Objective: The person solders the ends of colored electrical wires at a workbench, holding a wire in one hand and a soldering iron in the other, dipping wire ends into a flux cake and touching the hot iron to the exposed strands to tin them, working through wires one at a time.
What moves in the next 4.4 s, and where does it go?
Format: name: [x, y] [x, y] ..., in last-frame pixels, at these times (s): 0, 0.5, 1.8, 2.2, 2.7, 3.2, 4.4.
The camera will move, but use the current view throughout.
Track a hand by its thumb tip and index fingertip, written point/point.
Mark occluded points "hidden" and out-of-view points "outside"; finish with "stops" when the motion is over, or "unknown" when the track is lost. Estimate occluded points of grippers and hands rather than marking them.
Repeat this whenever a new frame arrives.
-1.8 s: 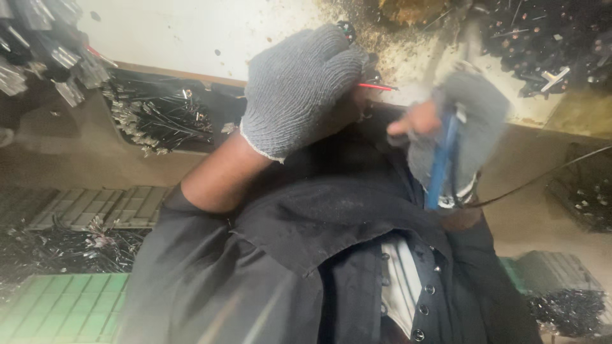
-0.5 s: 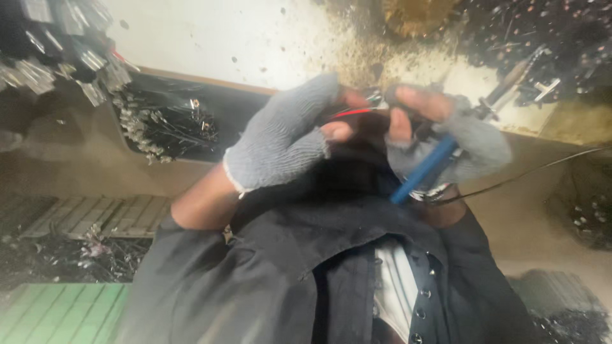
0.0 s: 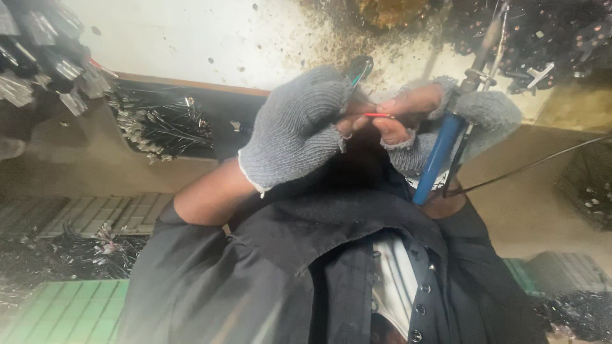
blue-handled soldering iron: [459, 110] [454, 108] [483, 109] [482, 108] [451, 118] [408, 105] [417, 102]
cable with red and green wires: [361, 114] [363, 115] outside outside [338, 119] [343, 98] [351, 79]
left hand: [357, 125]/[360, 103] [355, 121]/[355, 107] outside outside [364, 142]/[343, 128] [369, 110]/[337, 97] [349, 82]/[339, 76]
right hand: [378, 103]/[380, 92] [375, 107]/[380, 94] [421, 90]/[433, 79] [421, 89]/[435, 77] [417, 86]/[398, 90] [366, 92]/[365, 70] [384, 72]/[378, 105]

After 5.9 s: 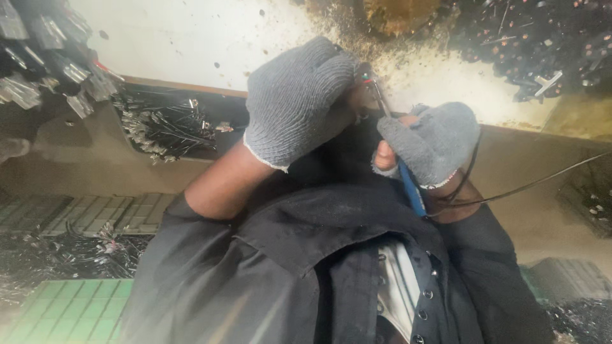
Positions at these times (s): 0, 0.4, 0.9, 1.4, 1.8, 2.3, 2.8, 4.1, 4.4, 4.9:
blue-handled soldering iron: [395, 145] [410, 149] [399, 149] [436, 141] [449, 113] [436, 103] [442, 110] [498, 85] [459, 62] [453, 108]
left hand: [354, 91]/[342, 83] [358, 90]/[346, 79] [357, 95]/[351, 79] [358, 90]/[344, 82] [356, 87]/[350, 82] [366, 94]/[350, 82] [365, 90]/[351, 79] [379, 133]/[372, 109] [362, 138]/[351, 125] [359, 120]/[368, 107]
right hand: [385, 127]/[387, 130] [385, 141]/[392, 125] [383, 140]/[390, 125] [400, 134]/[415, 115] [398, 107]/[400, 111] [384, 93]/[388, 79] [396, 99]/[401, 71] [434, 64]/[466, 35] [420, 40]/[428, 29] [375, 120]/[376, 112]

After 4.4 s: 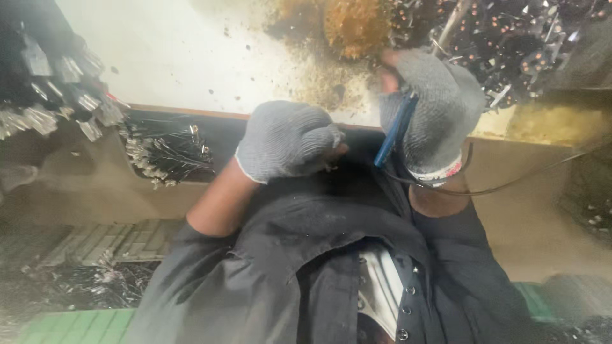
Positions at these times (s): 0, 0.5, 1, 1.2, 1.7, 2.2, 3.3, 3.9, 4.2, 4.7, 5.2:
blue-handled soldering iron: [421, 81] [423, 122] [418, 130] [417, 102] [405, 108] [408, 119] [430, 137] [430, 139] [400, 158] [437, 125] [433, 119]
cable with red and green wires: hidden hidden hidden hidden hidden hidden [350, 149] [345, 152] [343, 171] [337, 137] [337, 130]
left hand: [344, 151]/[333, 140] [342, 136]/[349, 124] [337, 118]/[332, 111] [344, 113]/[346, 108] [193, 56]/[181, 48] unknown
right hand: [386, 64]/[392, 56] [356, 135]/[356, 128] [369, 126]/[368, 111] [371, 97]/[377, 88] [350, 104]/[369, 102] [354, 115]/[378, 106] [364, 147]/[367, 140] [357, 151]/[367, 145] [355, 177]/[363, 167] [368, 138]/[378, 136] [364, 131]/[373, 128]

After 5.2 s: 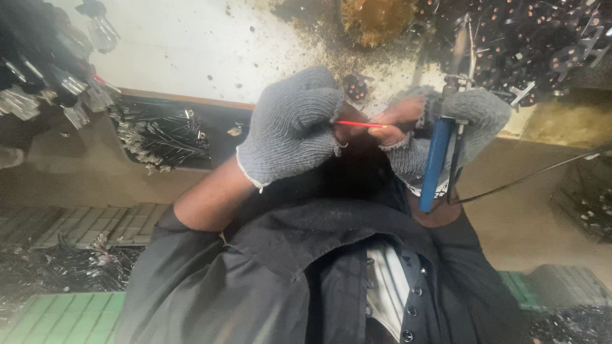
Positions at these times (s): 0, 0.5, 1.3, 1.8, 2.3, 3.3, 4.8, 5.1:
blue-handled soldering iron: [447, 115] [477, 125] [408, 111] [415, 136] [401, 156] [406, 155] [441, 108] [432, 99]
cable with red and green wires: [344, 122] [311, 119] [317, 23] [347, 93] [352, 96] [358, 95] stops
small black contact disc: [355, 88] [355, 88] [360, 86] [361, 88] [363, 90] [365, 89] stops
left hand: [348, 132]/[349, 116] [336, 104]/[322, 109] [350, 35]/[326, 36] [340, 105]/[336, 93] [343, 109]/[339, 91] [345, 109]/[343, 88] [350, 117]/[344, 93] [356, 109]/[344, 92]
right hand: [372, 124]/[382, 121] [391, 106]/[399, 108] [394, 95]/[392, 86] [390, 127]/[394, 119] [383, 146]/[385, 145] [376, 149]/[389, 136] [384, 110]/[418, 94] [374, 95]/[391, 74]

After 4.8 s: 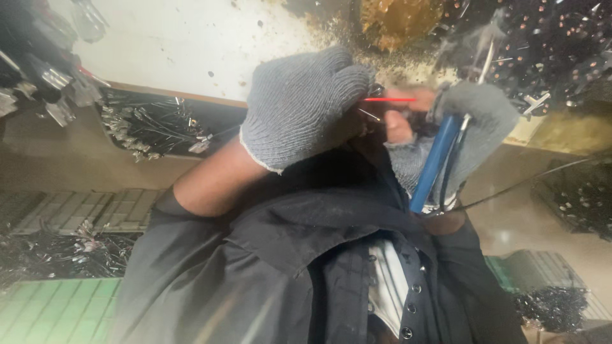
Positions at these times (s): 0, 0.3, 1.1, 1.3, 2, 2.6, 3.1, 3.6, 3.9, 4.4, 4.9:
blue-handled soldering iron: [453, 115] [446, 106] [488, 124] [452, 145] [453, 130] [461, 120] [457, 125] [485, 112] [463, 113] [461, 128] [435, 120]
cable with red and green wires: [369, 99] [370, 98] [374, 113] [373, 113] [368, 130] [352, 128] [352, 135] [319, 22] [317, 18] [320, 125] [342, 161]
small black contact disc: [376, 92] [379, 88] [389, 78] [389, 75] [378, 79] [375, 63] [379, 68] [379, 74] [379, 78] [379, 84] [373, 114]
left hand: [357, 117]/[352, 93] [363, 110]/[353, 92] [368, 126]/[360, 115] [365, 124]/[366, 101] [362, 153]/[352, 127] [362, 137]/[365, 124] [365, 133]/[354, 127] [346, 29]/[329, 25] [341, 24]/[332, 20] [348, 140]/[331, 133] [356, 165]/[348, 151]
right hand: [394, 114]/[430, 98] [386, 98]/[405, 76] [398, 115]/[410, 104] [374, 135]/[384, 118] [379, 131]/[386, 127] [382, 120]/[390, 116] [380, 124]/[388, 121] [404, 99]/[411, 98] [394, 112]/[399, 105] [381, 118]/[402, 88] [374, 107]/[374, 96]

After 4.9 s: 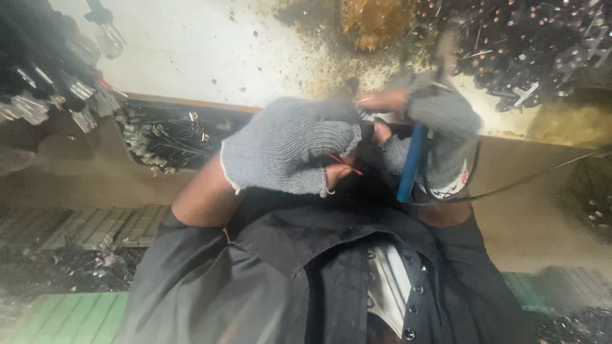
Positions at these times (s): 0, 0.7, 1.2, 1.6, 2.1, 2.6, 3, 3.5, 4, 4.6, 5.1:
blue-handled soldering iron: [425, 115] [407, 115] [397, 118] [398, 116] [401, 155] [387, 167] [386, 160] [384, 162] [387, 163] [504, 114] [486, 111]
cable with red and green wires: [338, 158] [328, 113] [346, 108] stops
small black contact disc: [364, 112] [354, 99] [351, 90] [351, 86] [353, 88] [354, 89] [354, 85] [354, 87] [354, 85] [353, 86] [355, 90]
left hand: [350, 161]/[342, 147] [342, 118]/[333, 113] [342, 113]/[344, 99] [347, 114]/[345, 98] [344, 106]/[341, 96] [343, 123]/[340, 104] [348, 114]/[345, 91] [347, 115]/[343, 98] [346, 122]/[340, 105] [345, 99]/[341, 96] [343, 107]/[341, 96]
right hand: [366, 106]/[365, 95] [362, 108]/[369, 87] [369, 96]/[366, 100] [358, 99]/[366, 103] [360, 166]/[375, 124] [379, 167]/[381, 160] [373, 152]/[377, 160] [378, 162]/[376, 163] [380, 157]/[378, 157] [466, 94]/[470, 83] [454, 91]/[461, 78]

